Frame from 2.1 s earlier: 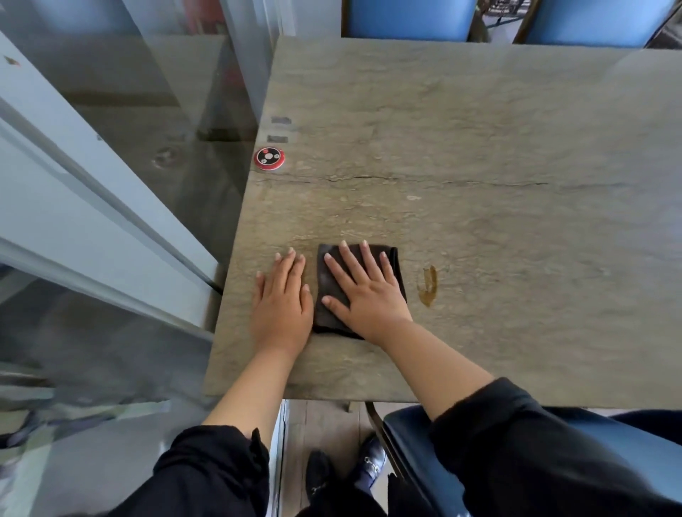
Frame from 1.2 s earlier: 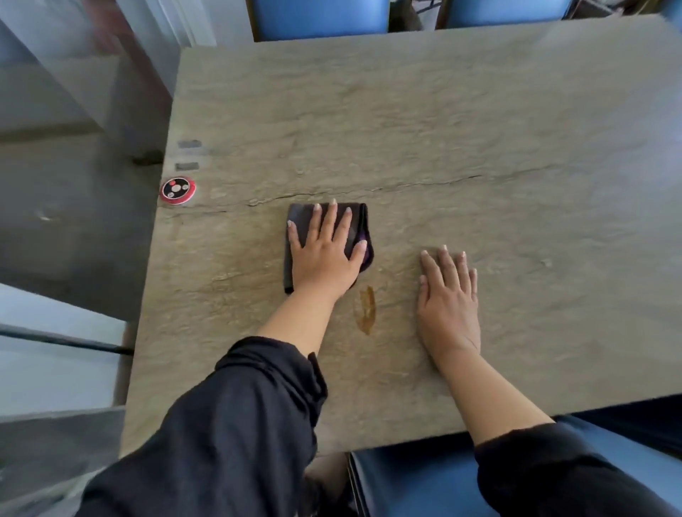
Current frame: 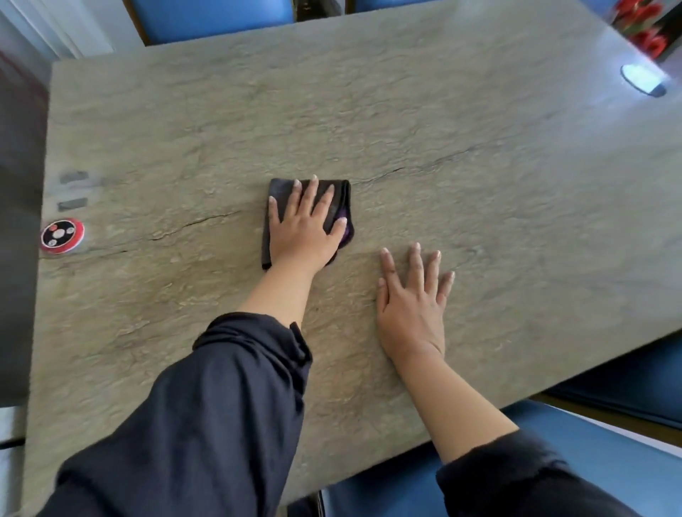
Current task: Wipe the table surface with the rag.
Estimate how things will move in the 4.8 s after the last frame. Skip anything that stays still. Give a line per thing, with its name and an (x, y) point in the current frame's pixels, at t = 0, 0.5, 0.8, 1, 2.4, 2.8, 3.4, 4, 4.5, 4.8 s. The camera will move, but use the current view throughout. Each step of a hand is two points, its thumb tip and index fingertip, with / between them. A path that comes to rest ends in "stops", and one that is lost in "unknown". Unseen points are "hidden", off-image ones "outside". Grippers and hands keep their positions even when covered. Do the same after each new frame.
dark gray folded rag: (307, 222) (297, 344) (277, 319) (277, 423) (192, 509) (292, 450) (347, 399) (338, 354) (393, 389) (429, 358)
left hand: (341, 218)/(329, 187) (332, 359)/(332, 312) (314, 323)/(308, 281) (317, 447)/(319, 392) (99, 447)/(124, 386) (196, 412)/(197, 368) (259, 374)/(248, 332) (381, 360)/(366, 313) (409, 414)/(432, 370) (454, 374)/(470, 333)
right hand: (385, 277)/(391, 245) (409, 312)/(409, 265) (399, 330)/(396, 283) (390, 347)/(387, 298) outside/(124, 500) (236, 476)/(244, 405) (292, 414)/(309, 348) (458, 333)/(427, 293) (477, 314)/(450, 284) (507, 284)/(485, 257)

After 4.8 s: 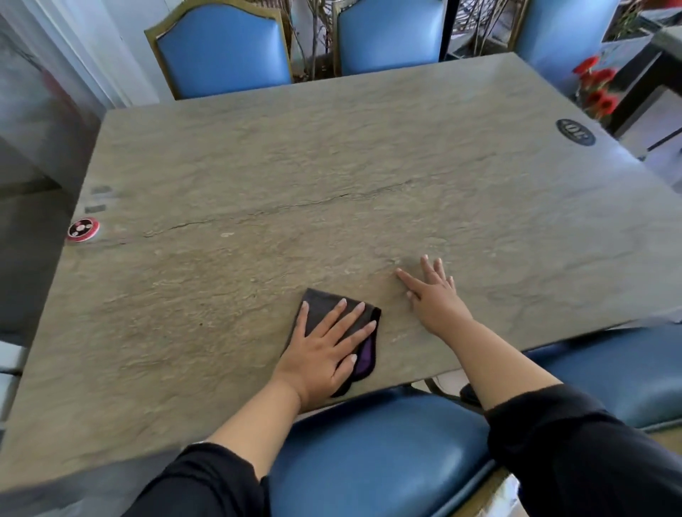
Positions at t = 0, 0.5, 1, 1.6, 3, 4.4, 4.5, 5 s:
dark gray folded rag: (332, 340) (342, 316) (387, 297) (465, 312) (508, 283) (550, 332) (559, 344) (667, 249)
left hand: (352, 355)/(369, 322) (361, 326)/(368, 291) (410, 303)/(413, 272) (493, 312)/(484, 279) (540, 288)/(524, 257) (548, 349)/(563, 346) (553, 347)/(574, 350) (669, 231)/outside
right hand: (412, 288)/(399, 266) (437, 272)/(420, 253) (479, 264)/(458, 249) (494, 265)/(469, 248) (583, 256)/(552, 236) (583, 284)/(551, 263) (595, 289)/(563, 275) outside/(666, 242)

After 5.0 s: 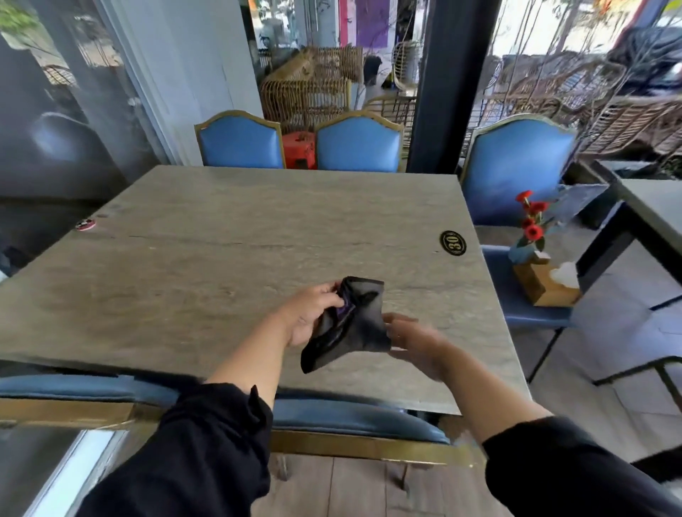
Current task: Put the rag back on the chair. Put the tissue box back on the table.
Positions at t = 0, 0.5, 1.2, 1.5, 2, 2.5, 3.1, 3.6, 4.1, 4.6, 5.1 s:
dark gray folded rag: (347, 323) (518, 325) (574, 292) (540, 269) (495, 273) stops
wooden tissue box: (547, 284) (547, 284) (547, 284) (547, 284) (547, 284) (547, 284) (551, 280) (546, 284) (568, 279) (545, 262) (438, 249)
left hand: (344, 307)/(356, 293) (531, 295)/(505, 305) (561, 280)/(531, 265) (519, 258)/(533, 258) (481, 269)/(484, 262) (482, 277)/(481, 273) (546, 274)/(533, 270) (556, 279)/(537, 273) (578, 277)/(557, 266) (565, 267)/(543, 253) (457, 254)/(446, 237)
right hand: (382, 330)/(369, 323) (544, 308)/(539, 303) (599, 288)/(588, 277) (566, 271)/(557, 262) (519, 279)/(508, 267) (513, 284)/(504, 275) (571, 291)/(580, 271) (562, 297)/(570, 276) (592, 294)/(595, 275) (586, 290)/(583, 257) (475, 275)/(467, 233)

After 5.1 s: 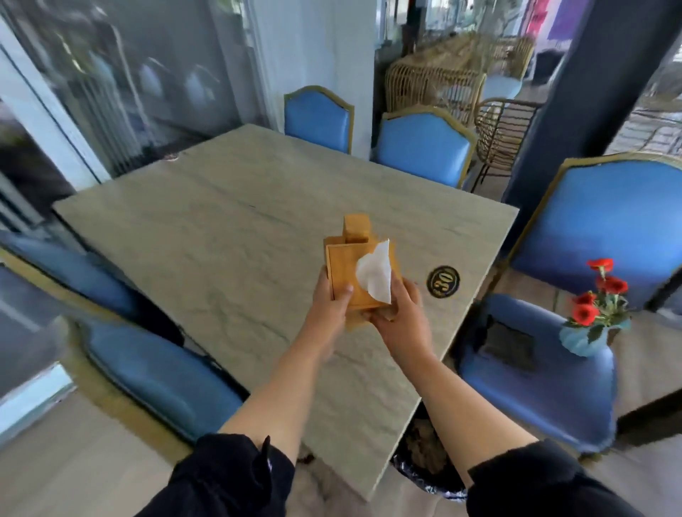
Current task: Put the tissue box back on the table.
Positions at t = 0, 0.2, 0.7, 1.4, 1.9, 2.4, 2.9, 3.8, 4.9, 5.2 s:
wooden tissue box: (360, 272) (304, 253) (189, 220) (195, 178) (229, 178) (236, 183) (238, 185) (236, 182) (243, 173) (240, 172)
left hand: (354, 283)/(348, 260) (294, 261)/(290, 240) (167, 220)/(169, 206) (177, 174)/(183, 167) (214, 175)/(220, 171) (220, 178)/(226, 177) (212, 181)/(214, 185) (211, 169)/(212, 167) (221, 165)/(220, 161) (218, 166)/(218, 162)
right hand: (370, 314)/(384, 266) (309, 292)/(322, 248) (175, 248)/(191, 208) (183, 191)/(202, 166) (215, 187)/(233, 168) (222, 185)/(242, 171) (243, 173)/(253, 165) (228, 182)/(233, 179) (238, 188)/(235, 165) (235, 188)/(235, 167)

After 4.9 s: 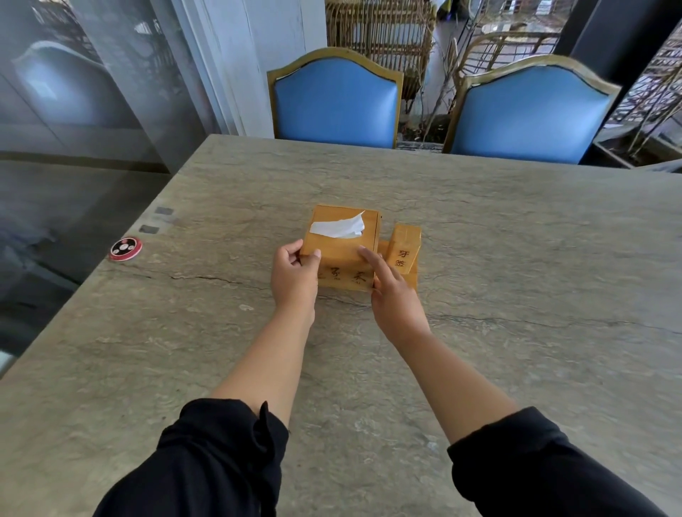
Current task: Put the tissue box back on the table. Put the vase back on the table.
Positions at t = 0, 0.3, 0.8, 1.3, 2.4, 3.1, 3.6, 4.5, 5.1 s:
left hand: (315, 250)/(301, 242) (315, 256)/(296, 244) (467, 342)/(482, 335) outside outside outside outside outside outside
right hand: (380, 288)/(361, 245) (382, 292)/(365, 249) (568, 385)/(544, 367) outside outside outside outside outside outside

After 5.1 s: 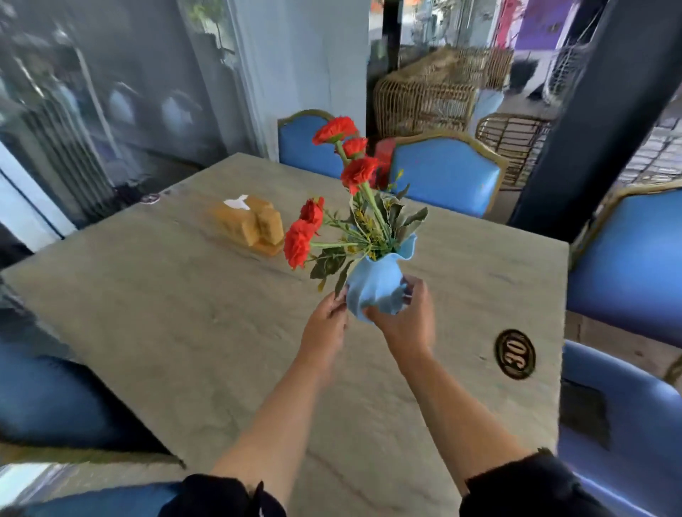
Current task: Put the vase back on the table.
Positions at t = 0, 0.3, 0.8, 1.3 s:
blue vase with red flowers: (373, 258) (315, 231) (305, 234) (302, 230)
left hand: (350, 311)/(361, 290) (295, 273)/(298, 255) (296, 263)/(296, 250) (296, 286)/(286, 271)
right hand: (363, 307)/(399, 279) (304, 266)/(335, 248) (299, 263)/(323, 247) (304, 264)/(322, 249)

